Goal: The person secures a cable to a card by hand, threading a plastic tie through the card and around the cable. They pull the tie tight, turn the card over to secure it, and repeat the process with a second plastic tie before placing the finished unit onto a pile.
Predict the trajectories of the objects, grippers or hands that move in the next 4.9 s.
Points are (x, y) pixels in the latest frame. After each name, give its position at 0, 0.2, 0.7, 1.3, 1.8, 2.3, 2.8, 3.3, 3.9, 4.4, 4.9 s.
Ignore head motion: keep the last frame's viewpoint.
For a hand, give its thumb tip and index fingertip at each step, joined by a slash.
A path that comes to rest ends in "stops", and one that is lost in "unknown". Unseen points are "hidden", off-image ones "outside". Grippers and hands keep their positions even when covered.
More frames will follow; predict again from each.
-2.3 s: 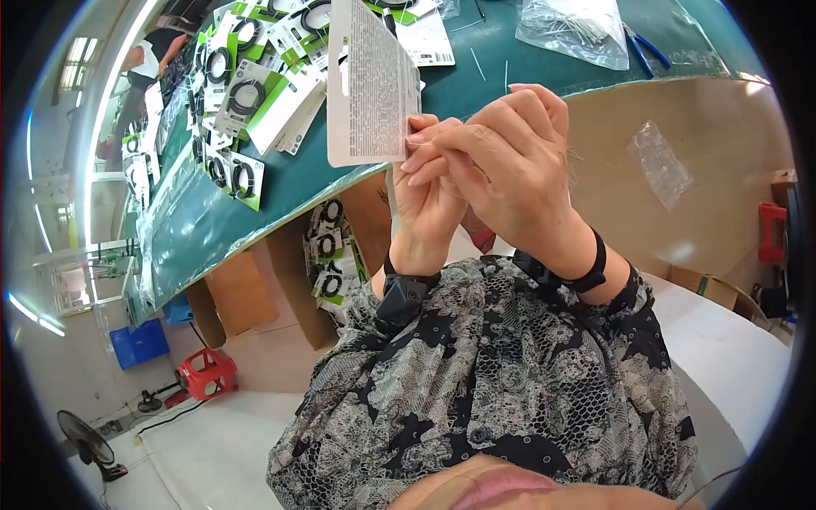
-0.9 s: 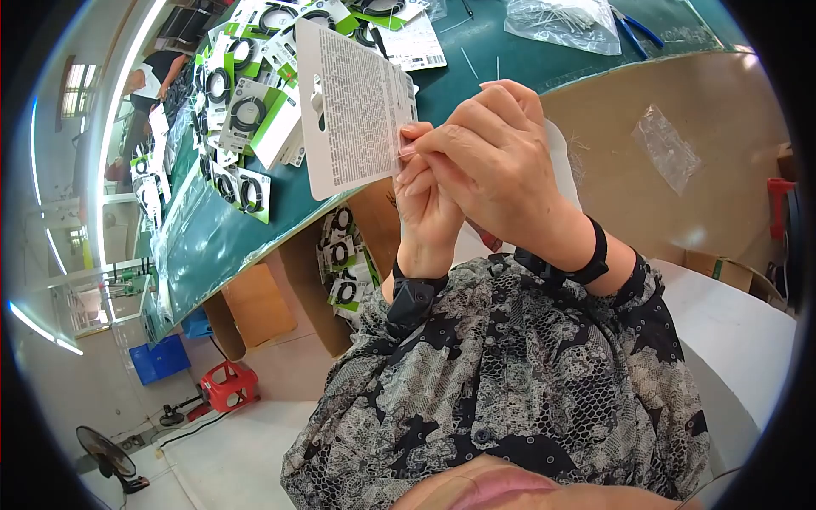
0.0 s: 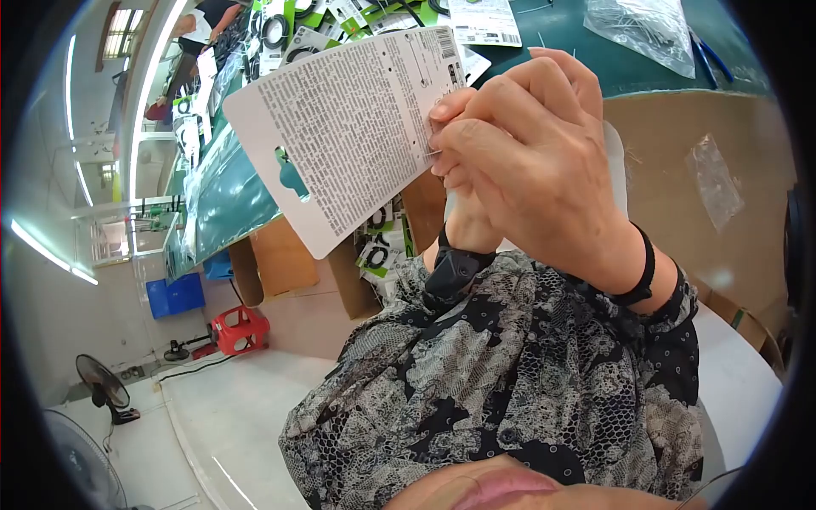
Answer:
green and white packaging card: (351, 134) (354, 134) (366, 135) (543, 60) (541, 64) (541, 72) (536, 83) (540, 92) (544, 84) (554, 81) (624, 174)
coiled black USB cable: hidden hidden hidden (485, 55) (495, 51) (496, 62) (504, 78) (527, 89) (535, 87) (557, 83) (675, 248)
thin white plastic tie: (432, 153) (432, 154) hidden hidden hidden (547, 117) (551, 131) (555, 146) hidden hidden hidden
left hand: (456, 145)/(461, 141) (449, 154)/(455, 150) (446, 121)/(457, 113) (480, 86)/(520, 81) (501, 84)/(520, 75) (503, 89)/(513, 76) (509, 108)/(511, 89) (502, 113)/(505, 94) (515, 114)/(513, 93) (529, 108)/(521, 93) (568, 181)/(582, 163)
right hand: (479, 148)/(468, 140) (481, 152)/(469, 142) (478, 158)/(464, 147) (553, 112)/(558, 84) (554, 101)/(557, 72) (563, 111)/(567, 85) (552, 113)/(539, 84) (565, 129)/(546, 109) (565, 144)/(554, 139) (559, 140)/(559, 127) (580, 193)/(577, 170)

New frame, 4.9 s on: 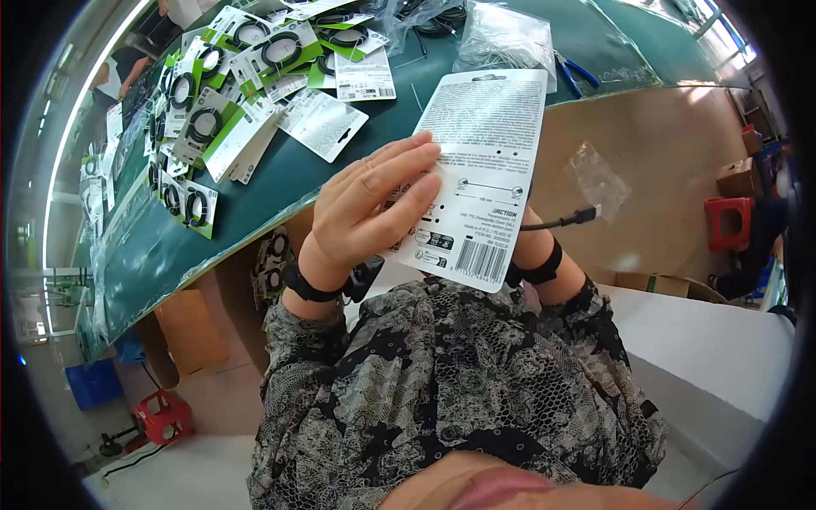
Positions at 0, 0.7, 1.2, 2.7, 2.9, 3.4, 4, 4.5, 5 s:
green and white packaging card: (474, 176) (472, 185) (461, 189) (441, 131) (446, 140) (442, 137) (478, 203) (490, 226) (485, 225)
coiled black USB cable: (542, 226) (527, 288) (505, 264) (418, 138) (420, 144) (432, 151) (530, 249) (540, 288) (538, 300)
left hand: (431, 193)/(437, 175) (428, 196)/(442, 185) (430, 208)/(420, 181) (416, 153)/(422, 138) (418, 160)/(428, 150) (427, 167)/(430, 154) (449, 212)/(444, 188) (441, 225)/(445, 211) (446, 228)/(452, 217)
right hand: (451, 211)/(444, 191) (443, 244)/(421, 205) (439, 266)/(408, 231) (468, 171)/(464, 165) (459, 182)/(454, 178) (460, 179)/(451, 172) (461, 213)/(459, 189) (464, 228)/(457, 189) (463, 243)/(447, 211)

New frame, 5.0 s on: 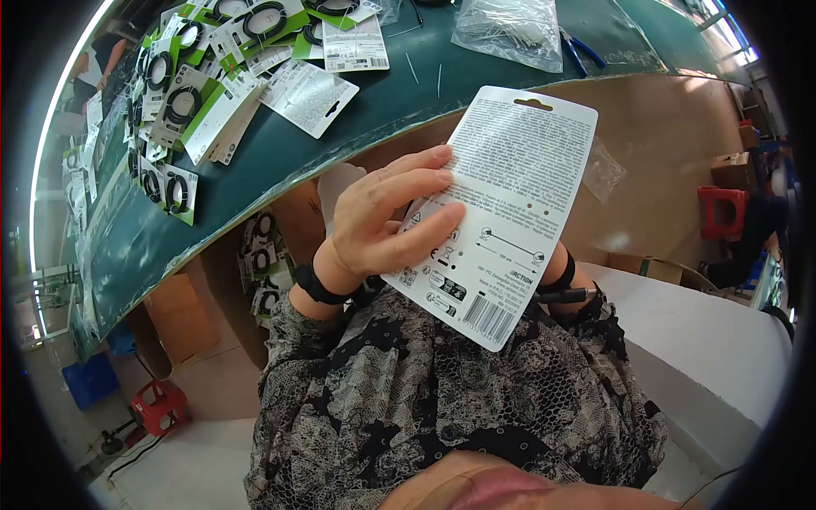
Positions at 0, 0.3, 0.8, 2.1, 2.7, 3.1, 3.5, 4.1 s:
green and white packaging card: (497, 214) (498, 218) (491, 221) (437, 96) (435, 94) (440, 97) stops
coiled black USB cable: (551, 297) (547, 300) (541, 305) (426, 102) (438, 107) (441, 110) (445, 110) (448, 112)
thin white plastic tie: hidden hidden hidden (438, 108) (454, 116) hidden hidden hidden
left hand: (451, 216)/(462, 206) (445, 220)/(453, 207) (446, 216)/(456, 200) (414, 115)/(419, 104) (423, 119)/(419, 105) (427, 122)/(420, 104) stops
right hand: (468, 229)/(451, 195) (470, 231)/(455, 200) (469, 237)/(456, 208) (456, 125)/(459, 113) (471, 126)/(471, 125) unknown

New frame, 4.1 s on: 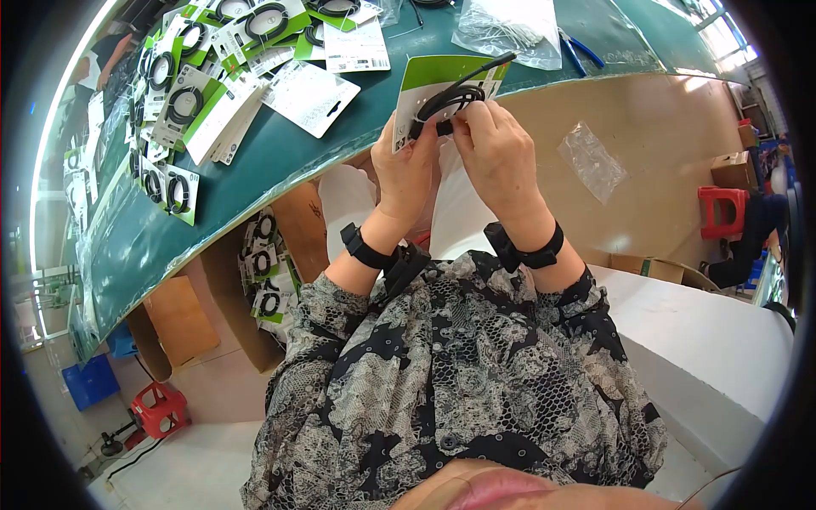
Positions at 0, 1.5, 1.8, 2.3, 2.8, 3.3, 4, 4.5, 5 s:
green and white packaging card: (444, 97) (512, 157) (493, 144) (437, 78) (435, 80) (434, 79) (434, 77) (438, 79) (471, 73)
coiled black USB cable: (449, 110) (596, 182) (564, 196) (437, 94) (431, 92) (427, 92) (432, 93) (414, 82) (463, 78)
left hand: (433, 122)/(426, 104) (464, 169)/(476, 152) (459, 158)/(451, 135) (416, 104)/(414, 96) (413, 101)/(415, 89) (413, 103)/(414, 93) (419, 105)/(417, 100) (410, 98)/(426, 93) (408, 93)/(445, 88)
right hand: (465, 122)/(471, 123) (462, 131)/(480, 116) (454, 150)/(488, 125) (477, 121)/(478, 117) (471, 109)/(477, 107) (473, 105)/(477, 101) (461, 98)/(468, 95) (464, 106)/(462, 98) (496, 120)/(490, 107)

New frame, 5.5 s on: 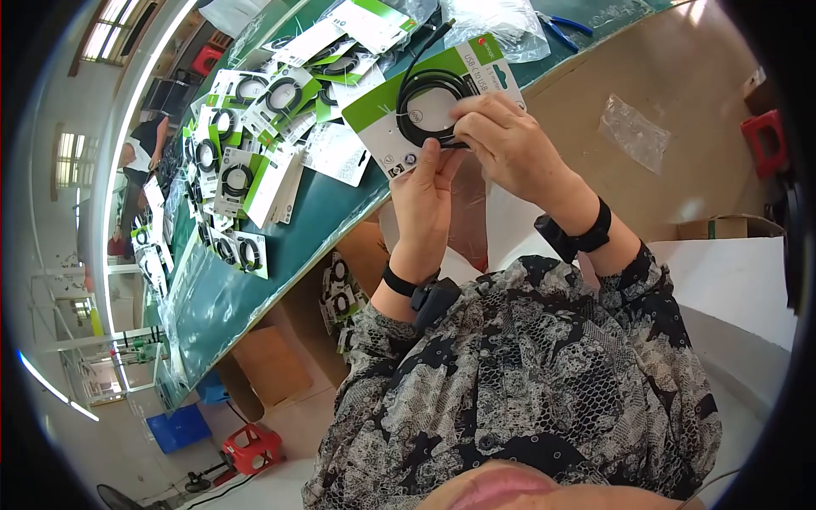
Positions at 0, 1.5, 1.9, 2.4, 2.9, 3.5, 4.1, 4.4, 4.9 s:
green and white packaging card: (433, 105) (423, 111) (418, 116) (403, 116) (409, 115) (404, 124) (402, 129) (407, 129) (409, 130)
coiled black USB cable: (436, 108) (423, 120) (426, 121) (412, 119) (409, 116) (416, 125) (421, 127) (428, 128) (429, 127)
thin white plastic tie: hidden hidden hidden (438, 173) (441, 183) (424, 137) (420, 144) hidden hidden
left hand: (428, 143)/(432, 134) (414, 154)/(408, 137) (415, 153)/(406, 139) (400, 150)/(394, 138) (401, 148)/(395, 136) (405, 152)/(397, 142) (413, 154)/(407, 143) (419, 155)/(412, 144) (419, 153)/(416, 147)
right hand: (473, 137)/(465, 128) (460, 155)/(452, 149) (452, 140)/(444, 137) (443, 178)/(448, 167) (447, 185)/(455, 176) (440, 141)/(436, 133) stops

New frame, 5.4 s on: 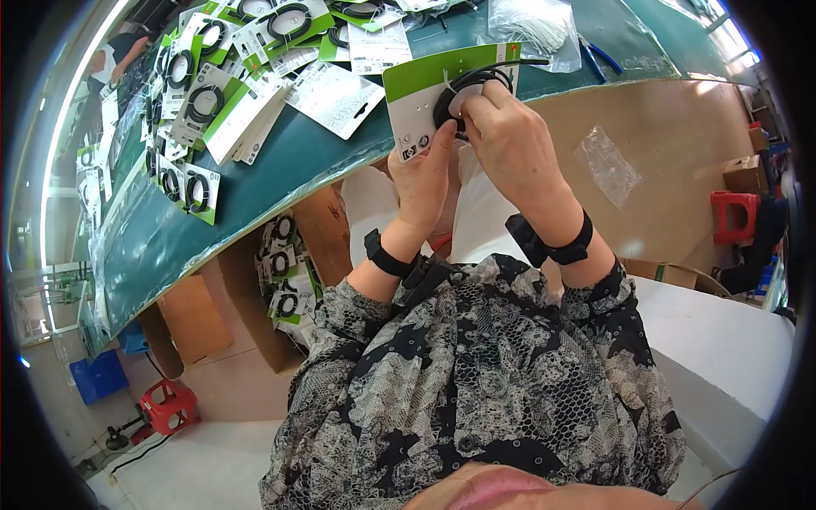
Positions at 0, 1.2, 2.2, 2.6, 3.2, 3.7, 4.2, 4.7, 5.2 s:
green and white packaging card: (449, 97) (467, 120) (451, 124) (451, 125) (469, 139) (449, 128) (451, 158) (468, 214) (472, 240)
coiled black USB cable: (471, 103) (468, 123) (453, 123) (448, 122) (462, 137) (445, 126) (438, 167) (461, 216) (468, 251)
thin white plastic tie: hidden (470, 155) (461, 151) (457, 153) (466, 169) (459, 151) (466, 183) hidden hidden
left hand: (449, 126)/(444, 119) (444, 146)/(456, 135) (439, 151)/(446, 134) (434, 150)/(441, 136) (439, 164)/(447, 145) (432, 167)/(440, 140) (436, 156)/(415, 134) (448, 205)/(447, 192) (453, 238)/(448, 227)
right hand: (474, 116)/(474, 110) (482, 142)/(484, 118) (482, 156)/(472, 142) (529, 126)/(527, 111) (462, 152)/(465, 128) (501, 127)/(484, 133) (493, 124)/(481, 137) (468, 202)/(458, 184) (474, 236)/(472, 223)

